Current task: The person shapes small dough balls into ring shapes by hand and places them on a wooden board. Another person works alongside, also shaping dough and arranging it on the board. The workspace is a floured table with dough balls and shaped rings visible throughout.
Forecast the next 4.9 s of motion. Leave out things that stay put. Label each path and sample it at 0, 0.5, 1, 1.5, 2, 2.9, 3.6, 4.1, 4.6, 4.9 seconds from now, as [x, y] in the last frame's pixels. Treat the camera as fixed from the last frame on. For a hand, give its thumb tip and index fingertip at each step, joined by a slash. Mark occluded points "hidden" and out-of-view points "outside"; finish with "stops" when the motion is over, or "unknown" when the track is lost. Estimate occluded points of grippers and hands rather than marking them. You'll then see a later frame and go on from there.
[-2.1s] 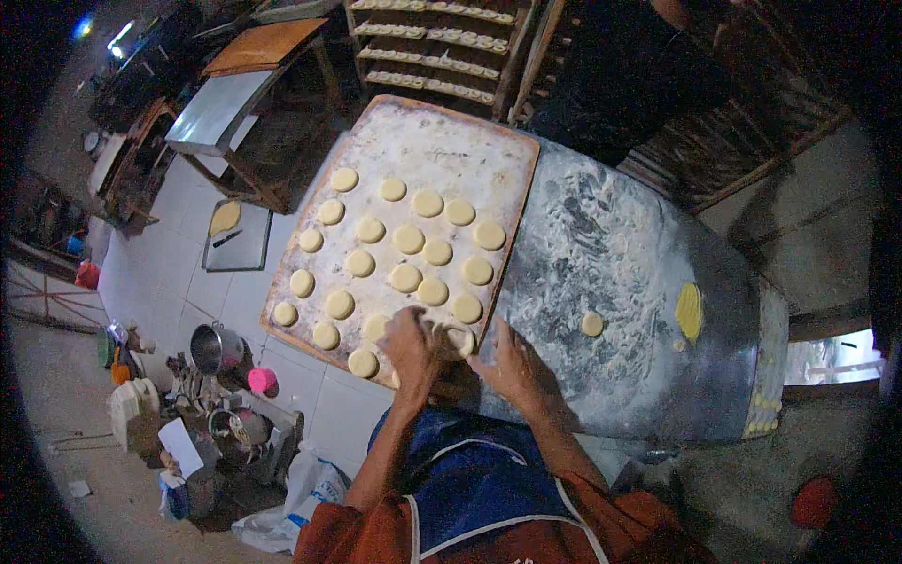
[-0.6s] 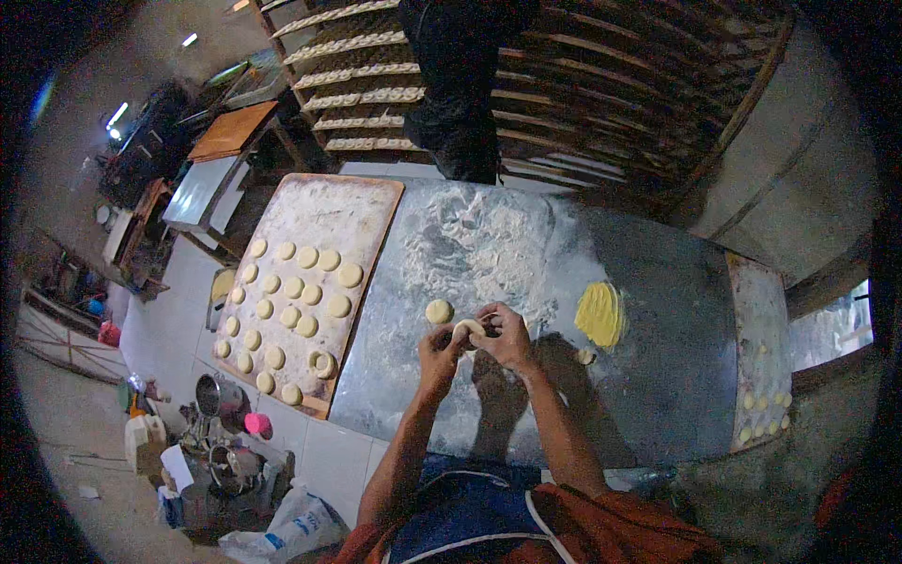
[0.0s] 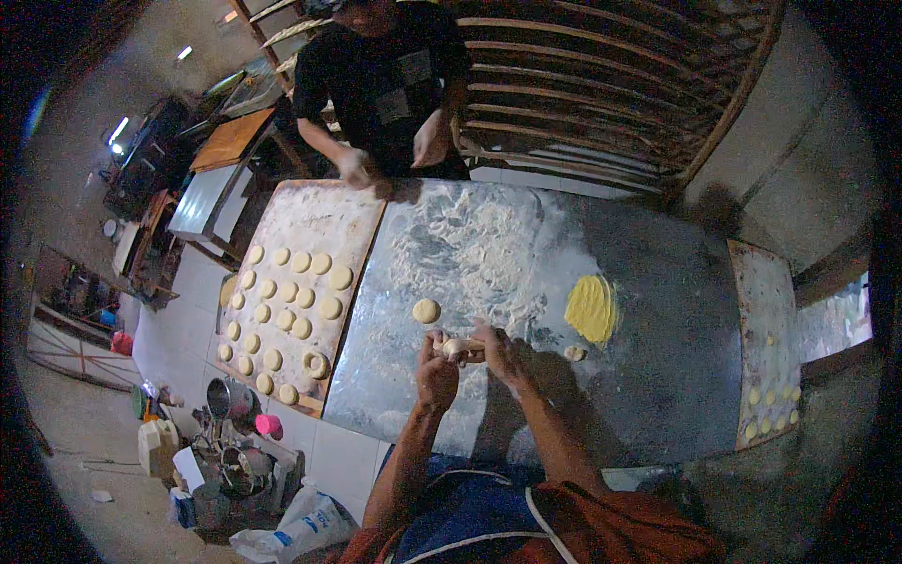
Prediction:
dough piece shaped into a ring: [452, 347] [439, 340] [370, 385] [309, 392] stops
round dough piece: [287, 393] [287, 393] [287, 393] [287, 393] [274, 387] hidden [450, 367] stops
dough piece shaped into a ring: [272, 360] [272, 360] [272, 360] [272, 360] [275, 355] [505, 403] [505, 392] [477, 382] hidden hidden
left hand: [457, 354]/[443, 339] [421, 339]/[432, 349] [347, 372]/[358, 379] [297, 395]/[289, 385] [265, 405]/[265, 404] [330, 358]/[331, 350] [489, 392]/[490, 386] [465, 388]/[462, 358] [453, 318]/[470, 314] [451, 333]/[469, 332]
right hand: [486, 322]/[469, 332] [449, 334]/[445, 349] [376, 379]/[387, 388] [329, 409]/[329, 381] [267, 373]/[269, 366] [504, 408]/[515, 396] [496, 404]/[522, 379] [499, 365]/[492, 359] [504, 346]/[490, 365] [499, 367]/[491, 389]

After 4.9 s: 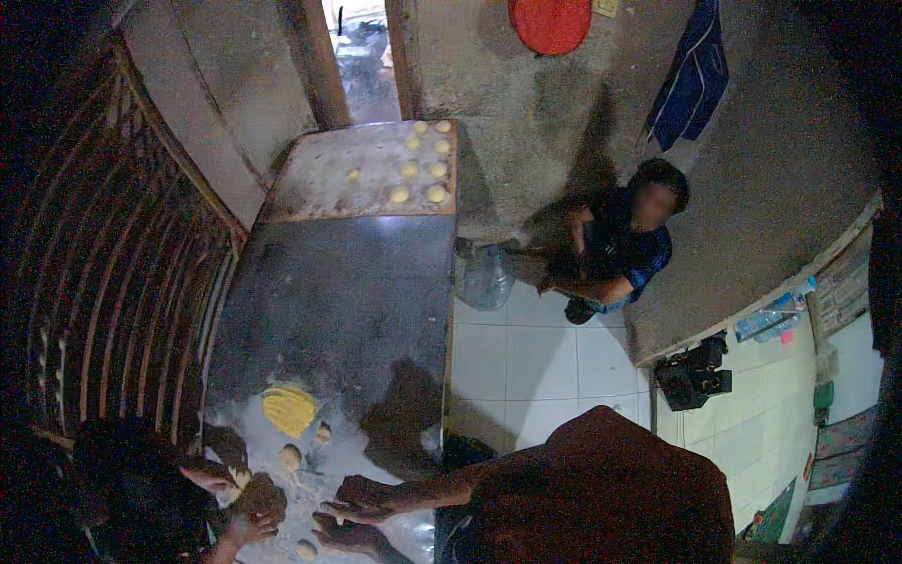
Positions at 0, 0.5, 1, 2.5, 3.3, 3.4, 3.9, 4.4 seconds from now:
dough piece shaped into a ring: outside outside outside outside [298, 473] [301, 499] [316, 520] [325, 537]
round dough piece: outside outside outside outside [323, 550] [316, 550] [344, 553] [344, 553]
left hand: [328, 527]/[329, 508] [344, 530]/[349, 517] outside outside [324, 536]/[307, 541] [313, 532]/[305, 532] [315, 525]/[314, 523] [319, 548]/[316, 544]
right hand: [324, 516]/[358, 512] outside/[351, 561] outside outside [297, 469]/[292, 462] [304, 491]/[297, 483] [332, 518]/[305, 507] [308, 522]/[329, 527]

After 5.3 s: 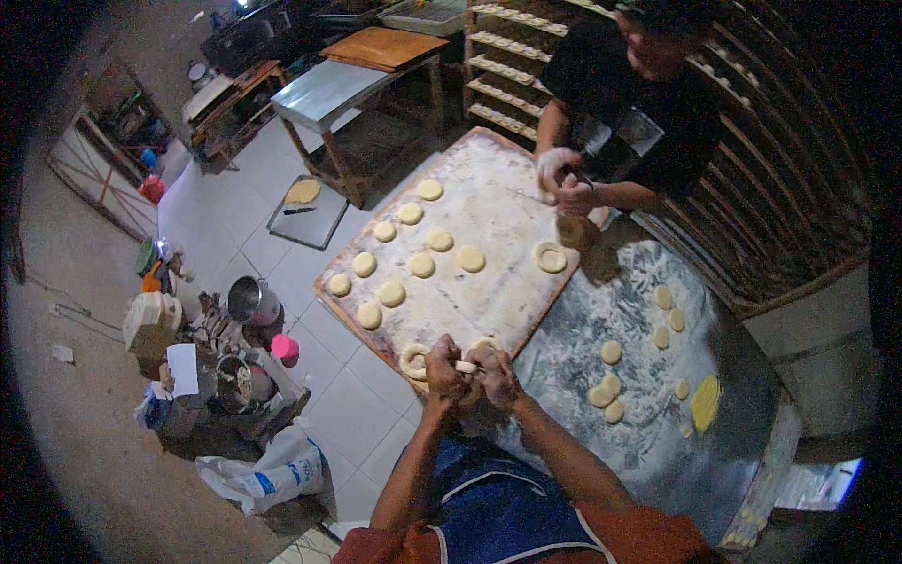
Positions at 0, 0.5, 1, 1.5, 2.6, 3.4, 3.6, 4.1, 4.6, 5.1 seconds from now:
round dough piece: [369, 314] [369, 314] [366, 324] [580, 405] stops
dough piece shaped into a ring: [465, 367] [449, 325] stops
dough piece shaped into a ring: [392, 293] [392, 293] [393, 288] [647, 406] [622, 426] [497, 388] [452, 380] [379, 331] stops
dough piece shaped into a ring: [421, 265] [421, 265] [421, 265] [421, 265] [421, 265] [421, 265] [421, 265] [421, 265] [417, 265] [528, 402]
left hand: [450, 346]/[450, 354] [443, 318]/[432, 312] [371, 329]/[363, 323] [572, 415]/[581, 396] [601, 408]/[602, 401] [493, 372]/[490, 381] [447, 362]/[443, 376] [360, 324]/[369, 330] [378, 322]/[368, 320] [344, 297]/[338, 293]
right hand: [470, 364]/[470, 365] [466, 341]/[469, 317] [387, 306]/[388, 296] [631, 405]/[640, 396] [637, 407]/[613, 416] [498, 387]/[496, 367] [452, 382]/[447, 365] [394, 345]/[401, 324] [422, 274]/[423, 258] [526, 406]/[529, 390]

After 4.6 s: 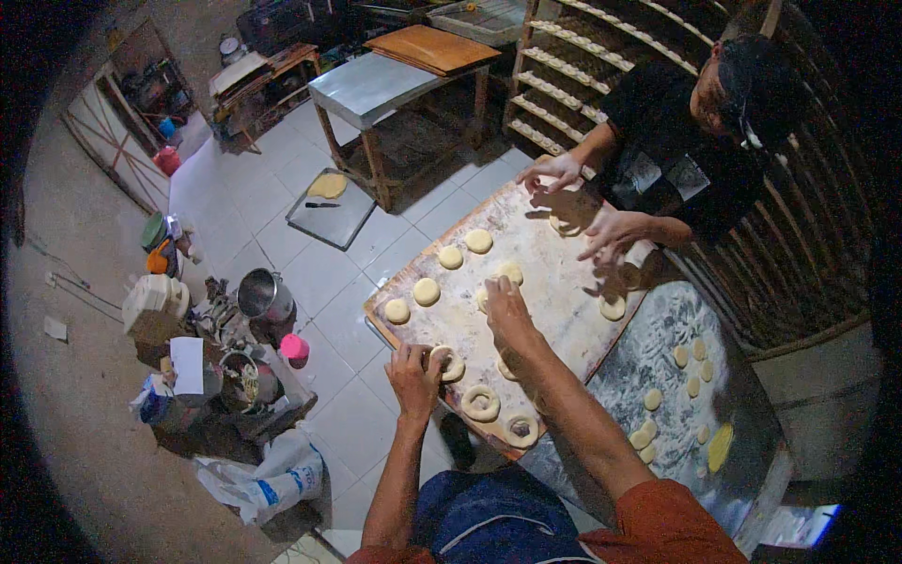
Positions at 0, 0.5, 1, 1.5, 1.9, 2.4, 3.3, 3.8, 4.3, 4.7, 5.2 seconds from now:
dough piece shaped into a ring: [486, 298] [588, 446] [646, 471] [658, 485] [654, 484] [637, 465] [500, 401] [485, 331] [480, 336] stops
dough piece shaped into a ring: [396, 310] [396, 310] [396, 310] [396, 310] [396, 310] [396, 310] [396, 310] [396, 310] [435, 284] [439, 294] [527, 353]
round dough piece: [426, 290] [426, 290] [426, 290] [426, 290] [426, 290] [426, 290] [426, 290] [426, 290] [457, 256] [466, 290] [676, 404]
left hand: [437, 353]/[425, 350] [397, 319]/[389, 314] [639, 482]/[639, 471] [650, 482]/[648, 476] [650, 475]/[648, 467] [639, 449]/[626, 452] [478, 376]/[485, 390] [463, 314]/[460, 312] [451, 303]/[442, 291] [446, 302]/[441, 295] [599, 387]/[608, 371]
right hand: [488, 307]/[491, 290] [582, 449]/[585, 434] [642, 468]/[654, 464] [645, 491]/[661, 471] [657, 467]/[639, 476] [633, 451]/[622, 445] [500, 404]/[509, 405] [506, 347]/[516, 323] [466, 271]/[464, 256] [470, 296]/[473, 285] [673, 406]/[686, 396]

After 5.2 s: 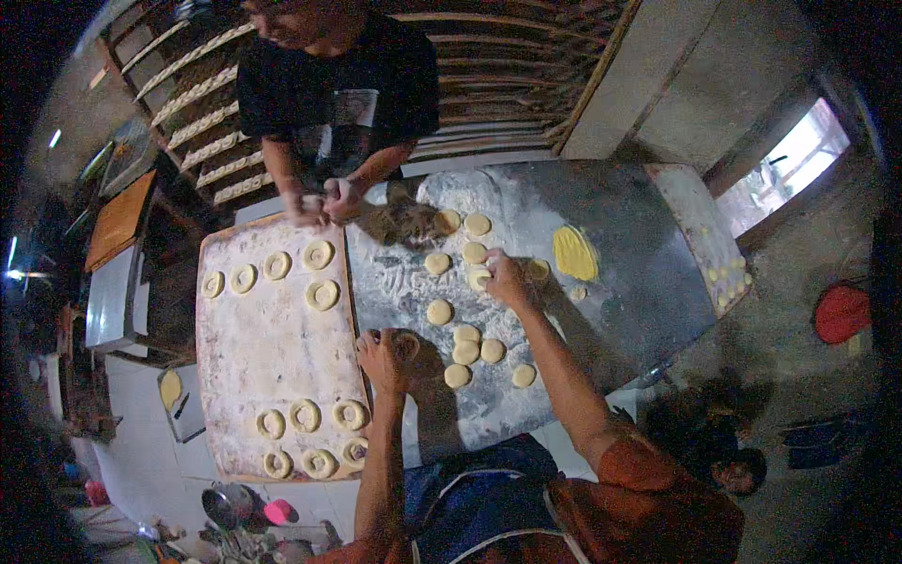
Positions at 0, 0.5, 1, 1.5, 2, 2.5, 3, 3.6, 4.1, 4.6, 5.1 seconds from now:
round dough piece: [457, 375] [457, 375] [457, 375] [457, 375] hidden hidden hidden hidden hidden [441, 383] [483, 360]
dough piece shaped into a ring: [299, 407] [392, 373] [492, 331] [497, 344] [478, 340] [454, 356] [377, 416] [284, 481] [251, 464] stops
left hand: [395, 347]/[385, 332] [484, 326]/[472, 318] [483, 336]/[481, 333] [487, 343]/[475, 333] [465, 337]/[452, 335] [442, 350]/[439, 346] [361, 398]/[365, 395] [273, 466]/[279, 464] [240, 465]/[237, 463] [243, 466]/[232, 466] [420, 403]/[408, 396]
right hand: [483, 280]/[485, 259] [531, 294]/[530, 281] [500, 340]/[493, 324] [497, 340]/[481, 321] [487, 288]/[473, 305] [461, 324]/[450, 334] [360, 411]/[357, 405] [285, 485]/[292, 475] [265, 459]/[244, 434] [443, 399]/[439, 380] [482, 360]/[479, 347]

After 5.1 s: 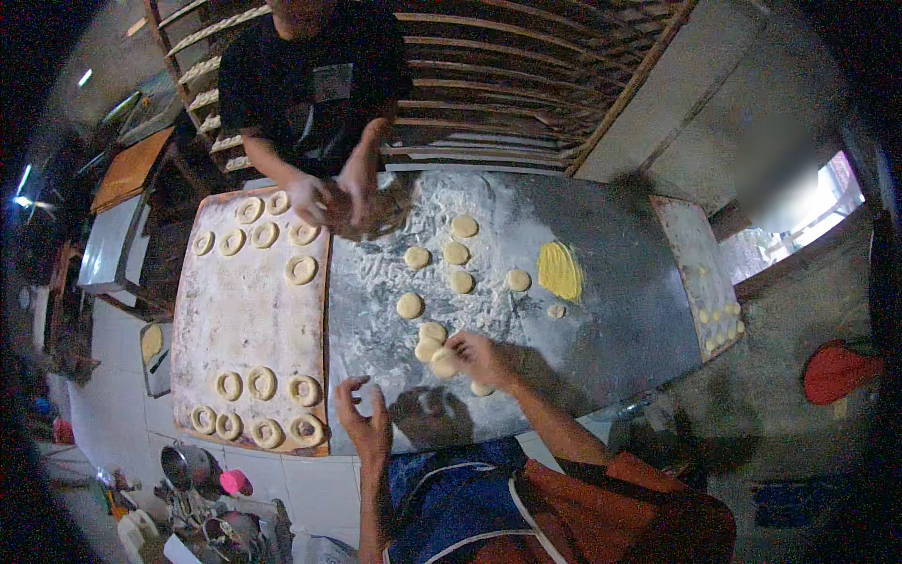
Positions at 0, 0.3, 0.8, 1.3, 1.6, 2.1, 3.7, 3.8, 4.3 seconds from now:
round dough piece: [445, 362] [481, 336] [496, 352] [492, 360] [458, 357] [373, 372] [200, 382] stops
round dough piece: [427, 350] [427, 350] [427, 350] [427, 350] hidden hidden [428, 364] [436, 361] [481, 356]
left hand: [372, 392]/[362, 383] [454, 379]/[447, 374] [491, 351]/[489, 345] [469, 356]/[458, 343] [439, 343]/[440, 344] [341, 360]/[358, 364] [306, 351]/[294, 341] [358, 360]/[347, 349] [461, 378]/[455, 374]
right hand: [446, 363]/[446, 350] [484, 336]/[489, 327] [493, 362]/[501, 329] [515, 325]/[492, 355] [457, 340]/[443, 345] [375, 358]/[379, 355] [432, 367]/[439, 353] [446, 359]/[450, 346] [478, 353]/[488, 342]

